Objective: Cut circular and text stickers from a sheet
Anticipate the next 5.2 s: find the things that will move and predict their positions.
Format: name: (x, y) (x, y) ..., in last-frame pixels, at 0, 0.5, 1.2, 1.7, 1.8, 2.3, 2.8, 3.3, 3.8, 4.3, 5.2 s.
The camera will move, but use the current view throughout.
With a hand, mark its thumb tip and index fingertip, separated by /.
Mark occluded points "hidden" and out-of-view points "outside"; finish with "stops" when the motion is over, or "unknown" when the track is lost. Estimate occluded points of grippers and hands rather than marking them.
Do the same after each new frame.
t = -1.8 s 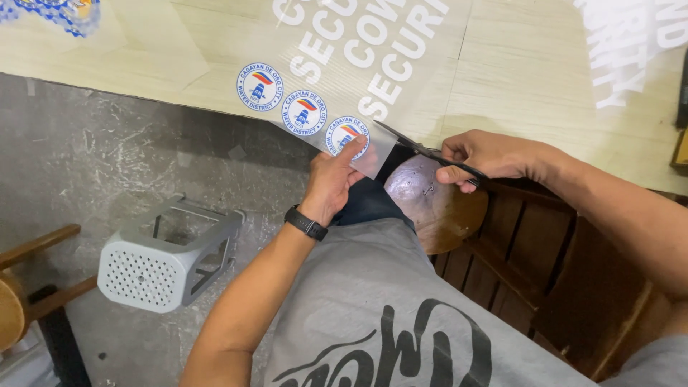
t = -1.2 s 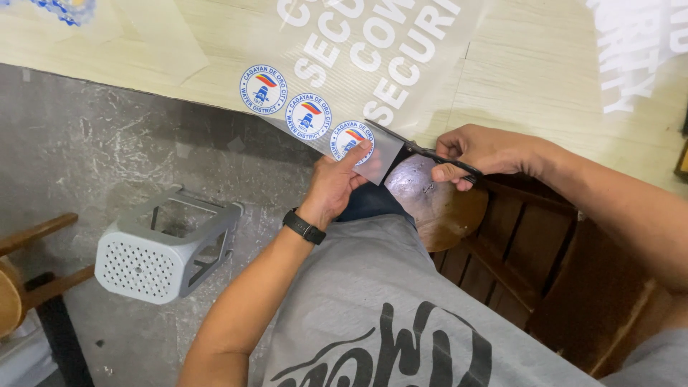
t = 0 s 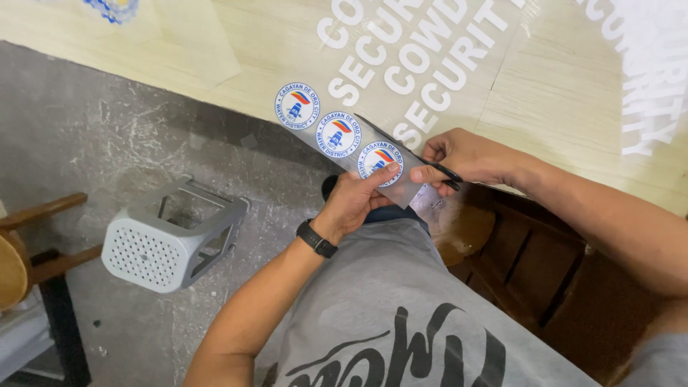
black scissors: (411, 154) (401, 147) (390, 140) (373, 127) (374, 130) (357, 120) outside (477, 9) (414, 106) (473, 36) (411, 45)
large clear sheet with white lettering: (414, 54) (421, 52) (420, 48) (424, 48) (424, 48) (435, 52) (456, 32) (487, 30) stops
round water district sticker: (380, 163) (384, 168) (392, 173) (397, 177) (398, 180) (402, 188) (320, 155) (328, 61) (328, 63) (401, 45) outside
round water district sticker: (338, 134) (343, 139) (351, 143) (354, 147) (353, 150) (361, 157) (318, 127) outside (366, 27) (342, 27) outside
round water district sticker: (297, 105) (302, 112) (309, 117) (312, 120) (313, 124) (321, 126) (300, 88) (354, 37) outside (296, 18) outside
left hand: (401, 164)/(392, 164) (404, 167)/(395, 169) (410, 174)/(402, 176) (420, 175)/(412, 183) (420, 176)/(412, 184) (424, 190)/(415, 197) (326, 166)/(323, 144) (335, 72)/(338, 64) (331, 51)/(328, 50) (395, 45)/(397, 51) outside
right hand: (411, 179)/(430, 174) (399, 174)/(418, 165) (391, 170)/(413, 159) (373, 159)/(397, 151) (373, 161)/(396, 152) (354, 152)/(378, 143) (412, 33)/outside (442, 52)/(464, 59) (405, 145)/(420, 144) (421, 82)/(446, 73) (385, 99)/(399, 82)

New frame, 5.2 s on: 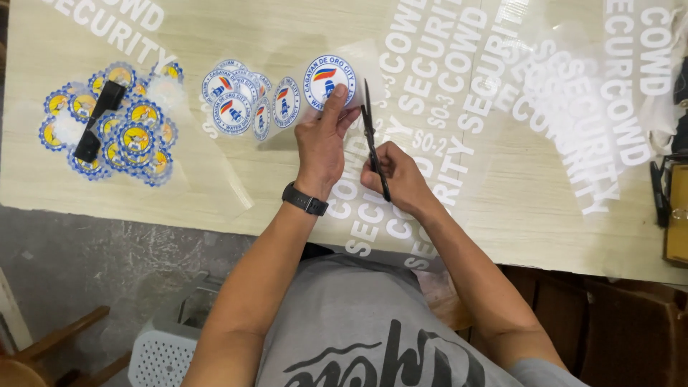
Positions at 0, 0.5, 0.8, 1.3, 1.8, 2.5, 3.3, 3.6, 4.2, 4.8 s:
black scissors: (370, 134) (363, 124) (364, 118) (386, 96) (416, 68) (360, 171) (349, 150) (350, 152) (352, 147) (373, 90)
round water district sticker: (330, 83) (326, 80) (331, 89) (339, 97) (373, 106) (368, 94) (353, 100) (355, 101) (342, 111) (342, 111)
round water district sticker: (286, 102) (286, 101) (288, 104) (295, 109) (327, 119) (320, 103) (317, 110) (316, 112) (321, 121) (340, 126)
round water district sticker: (261, 119) (269, 117) (269, 117) (267, 119) (283, 126) (275, 115) (271, 126) (271, 128) (277, 135) (296, 138)
left hand: (341, 83)/(344, 88) (339, 80)/(339, 85) (344, 89)/(343, 94) (352, 98)/(352, 103) (338, 119)/(336, 121) (325, 103)/(329, 111) (323, 107)/(320, 110) (321, 108)/(321, 111) (327, 118)/(325, 123) (333, 126)/(335, 130)
right hand: (357, 179)/(368, 162) (352, 166)/(366, 157) (352, 158)/(366, 149) (361, 136)/(379, 131) (388, 109)/(413, 104) (350, 195)/(361, 203) (338, 178)/(351, 185) (338, 184)/(352, 188) (341, 174)/(355, 179) (354, 134)/(373, 125)

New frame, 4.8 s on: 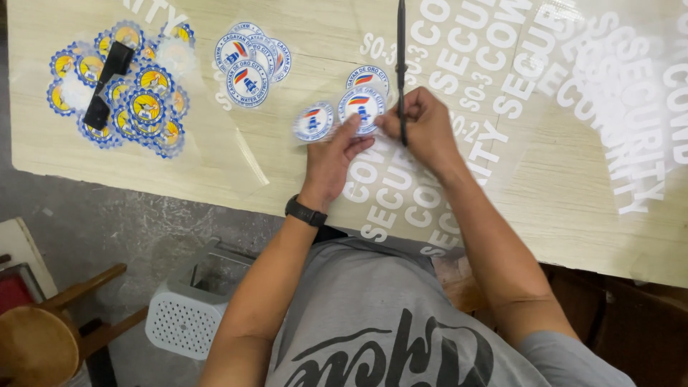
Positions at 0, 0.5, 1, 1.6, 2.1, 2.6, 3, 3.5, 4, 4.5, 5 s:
black scissors: (401, 71) (409, 134) (357, 135) (359, 129) (361, 134) (357, 123) (414, 73) (413, 64) (414, 78) (435, 97) (457, 125)
large clear sheet with white lettering: (451, 91) (451, 91) (451, 91) (451, 91) (451, 91) (451, 91) (451, 91) (451, 91) (451, 91) (418, 122) (439, 142)
round water district sticker: (367, 82) (367, 82) (367, 82) (367, 82) (367, 82) (367, 82) (367, 82) (351, 81) (263, 89) stops
round water district sticker: (361, 110) (362, 78) (367, 68) (365, 67) (355, 62) (347, 78) (305, 54) hidden hidden hidden hidden
round water district sticker: (313, 121) (316, 97) (316, 91) (313, 93) (319, 97) (320, 104) (307, 82) hidden hidden hidden hidden
left hand: (354, 111)/(356, 114) (322, 98)/(324, 105) (325, 92)/(324, 94) (322, 95)/(322, 94) (328, 97)/(329, 100) (330, 106)/(328, 110) (306, 71)/(296, 81) (348, 71)/(337, 46) (292, 100)/(286, 85) (354, 197)/(350, 164) (351, 234)/(342, 252)
right hand: (376, 120)/(397, 111) (397, 165)/(413, 171) (348, 174)/(365, 171) (351, 171)/(366, 168) (353, 175)/(370, 169) (348, 158)/(365, 155) (394, 112)/(417, 115) (393, 97)/(418, 104) (391, 76)/(418, 84) (418, 127)/(453, 128) (438, 146)/(469, 148)

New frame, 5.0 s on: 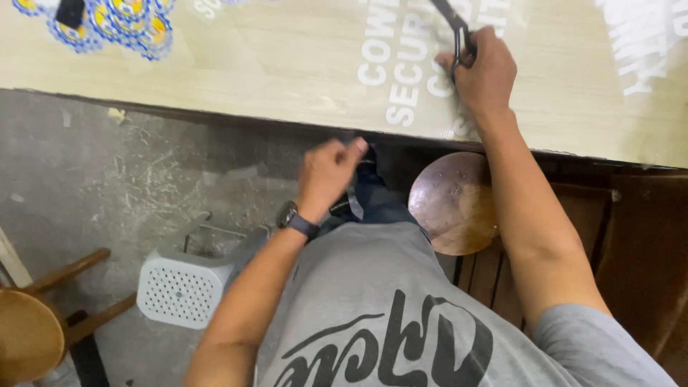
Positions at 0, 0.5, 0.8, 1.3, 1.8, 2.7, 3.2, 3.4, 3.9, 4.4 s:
black scissors: (457, 26) (462, 50) (420, 68) (394, 129) (385, 129) (397, 69) (377, 38) (386, 40) (416, 76) (399, 162)
large clear sheet with white lettering: (441, 43) (441, 44) (444, 42) (434, 45) (439, 40) outside outside outside (398, 24) (374, 41)
left hand: (357, 140)/(348, 166) (384, 144)/(381, 150) (343, 97)/(334, 99) (344, 66)/(338, 59) (342, 64)/(321, 37) (338, 49)/(324, 46) (380, 123)/(363, 116) (375, 118)/(362, 111) (342, 118)/(338, 122) (321, 130)/(318, 136)
right hand: (438, 54)/(471, 50) (444, 83)/(472, 78) (396, 115)/(423, 110) (389, 155)/(409, 163) (382, 144)/(391, 160) (381, 108)/(400, 110) (356, 71)/(378, 79) (366, 77)/(388, 82) (391, 103)/(411, 109) (384, 194)/(404, 192)

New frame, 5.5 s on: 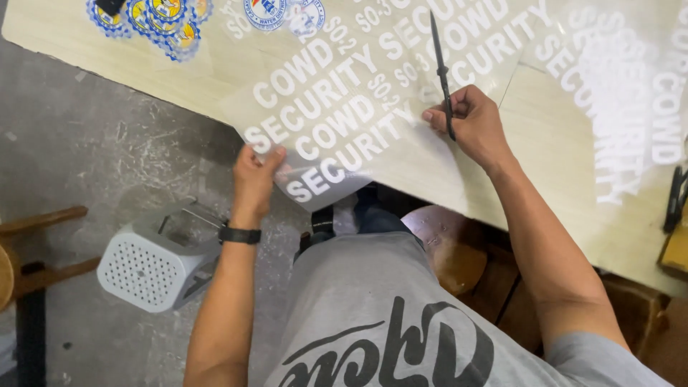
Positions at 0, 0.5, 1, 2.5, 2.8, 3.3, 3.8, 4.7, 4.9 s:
black scissors: (442, 72) (452, 109) (451, 146) (427, 146) (425, 143) (426, 137) (426, 128) (412, 99) (411, 96)
large clear sheet with white lettering: (392, 70) (396, 72) (397, 75) (417, 66) (416, 69) (417, 65) (418, 67) (435, 54) (434, 52)
left hand: (282, 148)/(267, 143) (371, 184)/(379, 197) (370, 146)/(372, 141) (400, 127)/(392, 136) (400, 128)/(391, 137) (400, 128)/(392, 137) (402, 132)/(392, 141) (407, 125)/(403, 142) (408, 123)/(402, 140)
right hand: (422, 118)/(442, 110) (446, 147)/(460, 147) (447, 166)/(456, 178) (421, 170)/(435, 181) (418, 159)/(429, 174) (423, 157)/(435, 170) (423, 147)/(435, 158) (405, 104)/(410, 130) (404, 99)/(409, 126)

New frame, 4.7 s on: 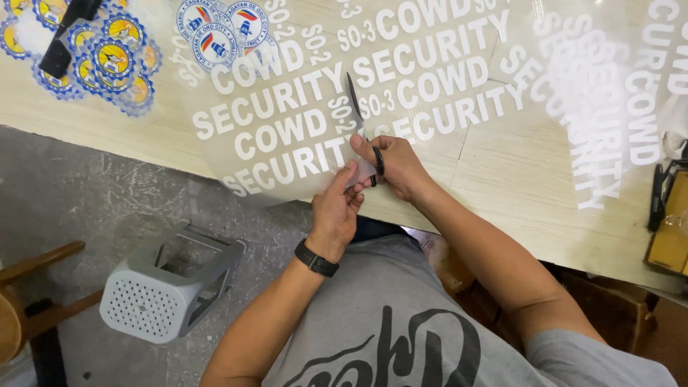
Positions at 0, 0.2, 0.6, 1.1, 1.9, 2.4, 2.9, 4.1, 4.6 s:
black scissors: (361, 127) (360, 124) (363, 114) (365, 103) (356, 86) (422, 64) (480, 72) (393, 238) (358, 190)
large clear sheet with white lettering: (371, 86) (370, 85) (372, 84) (377, 82) (429, 65) (441, 73) (463, 77) (503, 119) (503, 119)
clear COWD SECURITY SO-2 piece: hidden hidden hidden hidden (294, 120) (297, 145) (328, 128) (363, 131) (368, 91)
left hand: (356, 158)/(356, 174) (356, 157)/(355, 172) (356, 163)/(353, 176) (359, 167)/(351, 181) (359, 181)/(351, 192) (320, 220)/(323, 222) (286, 155)/(255, 128) (338, 189)/(335, 195) (332, 138)/(322, 132)
right hand: (352, 135)/(365, 157) (352, 129)/(364, 153) (356, 120)/(372, 144) (356, 116)/(376, 134) (345, 100)/(365, 116) (410, 99)/(446, 64) (450, 116)/(487, 107) (391, 267)/(403, 272) (349, 206)/(361, 221)

